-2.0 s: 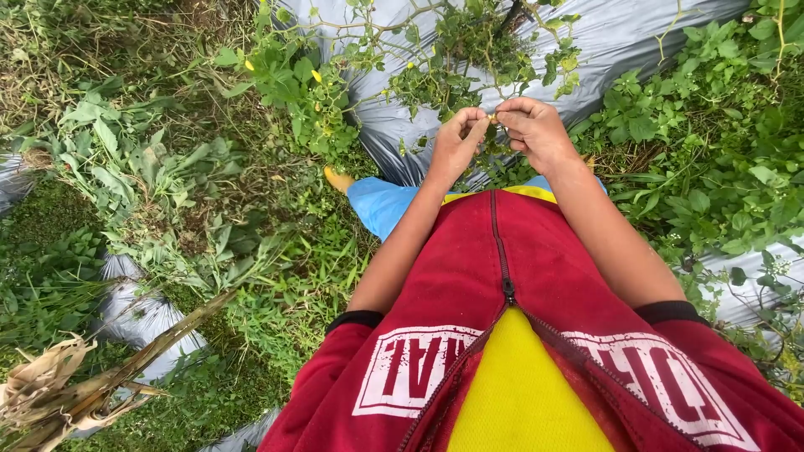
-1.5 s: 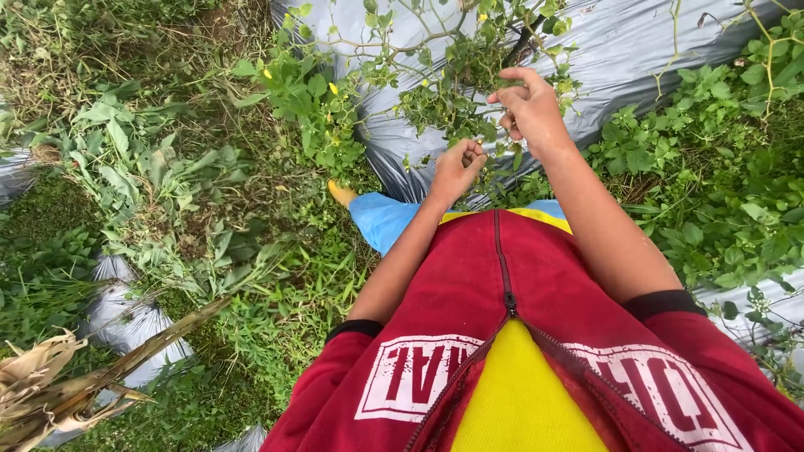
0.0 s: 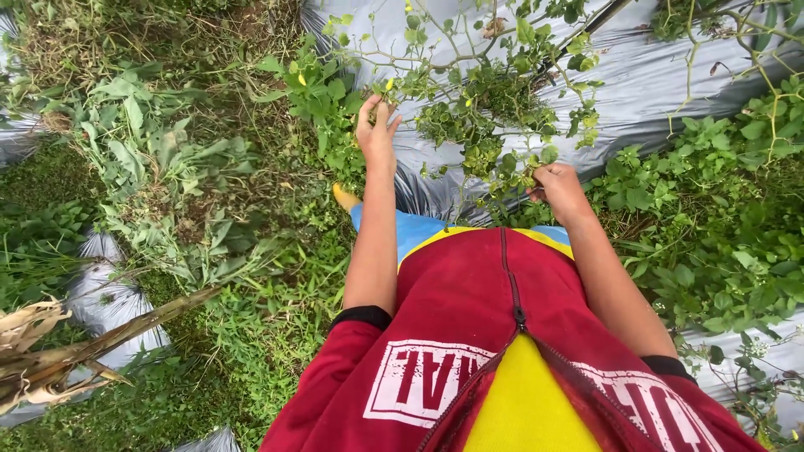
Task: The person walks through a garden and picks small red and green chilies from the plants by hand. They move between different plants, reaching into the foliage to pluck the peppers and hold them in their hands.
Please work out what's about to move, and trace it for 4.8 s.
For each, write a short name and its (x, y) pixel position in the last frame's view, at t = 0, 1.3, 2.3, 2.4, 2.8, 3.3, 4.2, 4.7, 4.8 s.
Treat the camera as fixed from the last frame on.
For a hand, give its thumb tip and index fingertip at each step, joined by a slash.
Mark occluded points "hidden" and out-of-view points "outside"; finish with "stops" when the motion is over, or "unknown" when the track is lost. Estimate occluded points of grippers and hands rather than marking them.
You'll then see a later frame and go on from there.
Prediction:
small yellow-green chili: (389, 85) (389, 85) (389, 85) (389, 85) (402, 133) (389, 157) hidden hidden hidden
left hand: (383, 105)/(377, 96) (483, 204)/(489, 201) (363, 94)/(370, 87) (370, 98)/(377, 94) (396, 125)/(400, 136) (389, 145)/(386, 152) (389, 172)/(379, 160) (384, 171)/(389, 166) (382, 176)/(389, 173)
right hand: (535, 171)/(534, 183) (488, 172)/(479, 165) (486, 179)/(482, 176) (484, 177)/(481, 175) (484, 175)/(480, 169) (484, 175)/(481, 170) (470, 163)/(467, 158) (473, 169)/(469, 166) (471, 168)/(467, 165)

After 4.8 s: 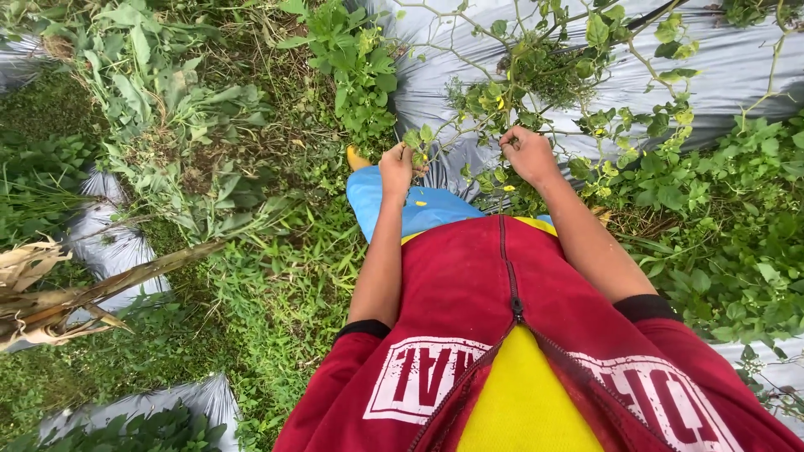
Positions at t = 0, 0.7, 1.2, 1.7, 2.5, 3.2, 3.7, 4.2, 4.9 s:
left hand: (407, 149)/(414, 147) (424, 166)/(439, 168) (493, 169)/(497, 168) (552, 193)/(552, 188) (540, 199)/(537, 202) (573, 182)/(537, 162) outside outside outside
right hand: (505, 151)/(501, 147) (510, 150)/(505, 145) (498, 178)/(503, 174) (573, 174)/(569, 165) (537, 219)/(558, 213) (741, 203)/(725, 190) outside outside outside

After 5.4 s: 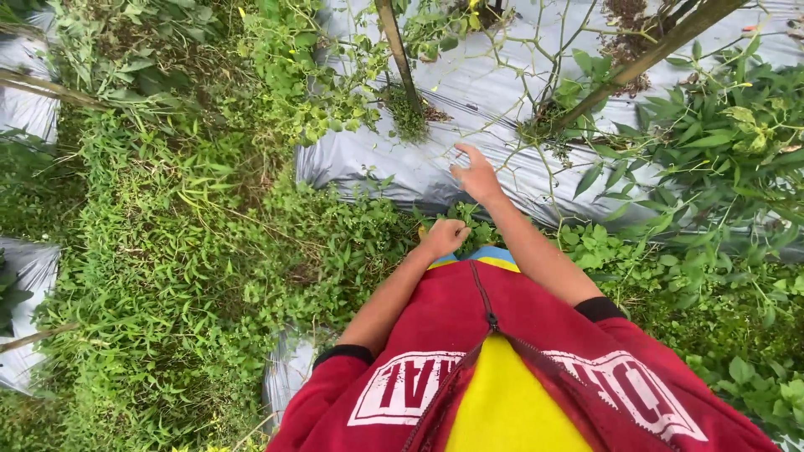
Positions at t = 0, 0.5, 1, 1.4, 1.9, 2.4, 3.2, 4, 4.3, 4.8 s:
left hand: (469, 224)/(455, 237) (465, 229)/(446, 235) (463, 91)/(479, 75) (467, 183)/(478, 191) (468, 213)/(476, 222) (468, 236)/(469, 248) (456, 234)/(458, 242) (453, 227)/(458, 233) (454, 222)/(457, 230) (453, 233)/(460, 235)
right hand: (451, 165)/(456, 145) (458, 204)/(456, 202) (479, 215)/(478, 213) (508, 164)/(501, 161) (507, 162)/(503, 156) (480, 123)/(480, 112) (459, 65)/(462, 64) (456, 33)/(449, 9) (458, 29)/outside (452, 87)/(451, 84)

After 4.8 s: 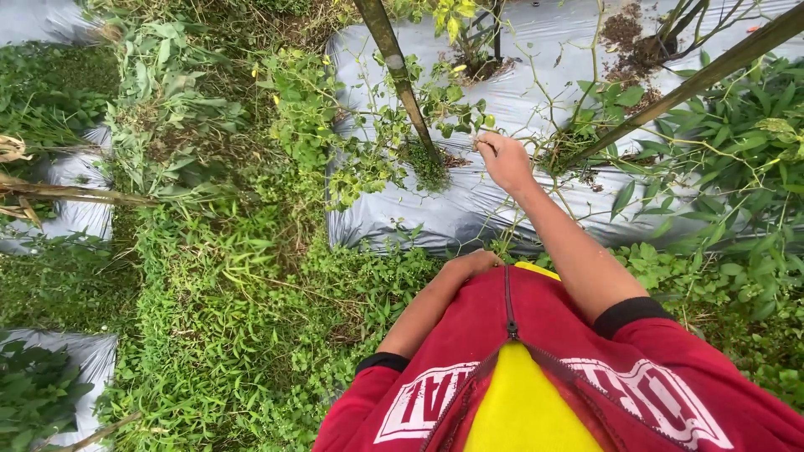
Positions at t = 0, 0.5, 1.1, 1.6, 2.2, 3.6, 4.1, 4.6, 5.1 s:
left hand: (498, 277)/(505, 278) (509, 279)/(510, 285) (505, 274)/(508, 284) (505, 274)/(510, 284) (495, 274)/(505, 280) (492, 269)/(490, 266) (494, 252)/(497, 255) (580, 191)/(571, 147) (532, 160)/(552, 165)
right hand: (477, 142)/(475, 139) (507, 175)/(504, 171) (510, 184)/(500, 179) (547, 169)/(535, 167) (592, 97)/(601, 75) (579, 73)/(610, 35) (580, 124)/(569, 126) (571, 172)/(561, 168) (592, 181)/(590, 164)

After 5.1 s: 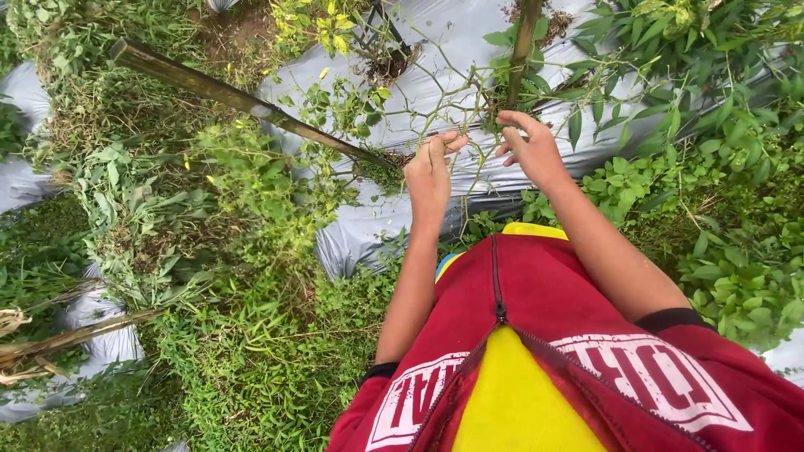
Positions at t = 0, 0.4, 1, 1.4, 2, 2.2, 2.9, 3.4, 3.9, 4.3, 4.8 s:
small pale yellow-green chili: (324, 73) (324, 73) (324, 73) (324, 73) (324, 73) (324, 73) (343, 98) (358, 132) (443, 191) (484, 190) (544, 298)
left hand: (434, 137)/(456, 133) (474, 164)/(494, 163) (496, 192)/(506, 171) (491, 203)/(502, 194) (456, 176)/(456, 200) (392, 128)/(381, 103) (352, 118)/(353, 113) (369, 146)/(369, 144) (452, 205)/(458, 212) (487, 202)/(497, 211) (533, 307)/(521, 314)
right hand: (506, 130)/(499, 114) (491, 131)/(485, 135) (510, 144)/(498, 134) (508, 157)/(497, 146) (534, 158)/(525, 162) (540, 158)/(533, 162) (457, 128)/(448, 132) (410, 107)/(411, 100) (454, 136)/(456, 129) (502, 211)/(500, 207) (536, 288)/(543, 279)

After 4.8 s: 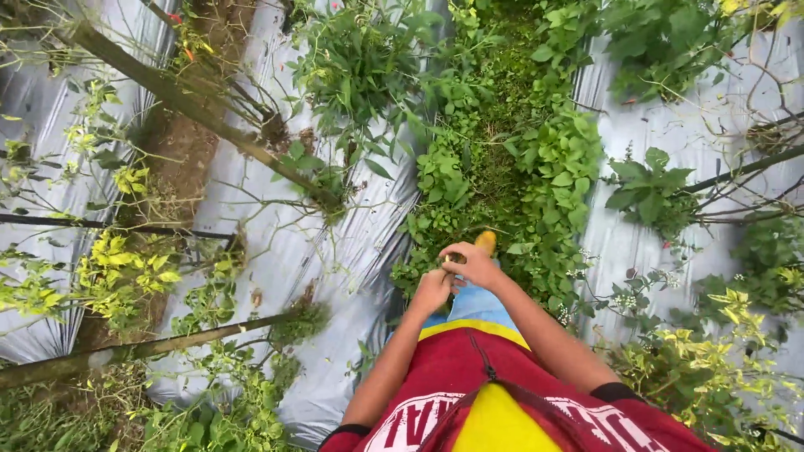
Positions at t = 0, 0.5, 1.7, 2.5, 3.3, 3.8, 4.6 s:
small pale yellow-green chili: (447, 259) (482, 258) (455, 287) (415, 295) hidden hidden hidden
left hand: (457, 274)/(458, 287) (478, 261)/(482, 267) (445, 285)/(447, 284) (410, 319)/(411, 317) (402, 242)/(398, 241) (399, 191)/(397, 203) (371, 233)/(363, 231)
right hand: (442, 261)/(440, 252) (480, 256)/(480, 244) (458, 276)/(464, 296) (414, 285)/(415, 299) (429, 197)/(429, 195) (417, 138)/(416, 136) (365, 176)/(371, 177)

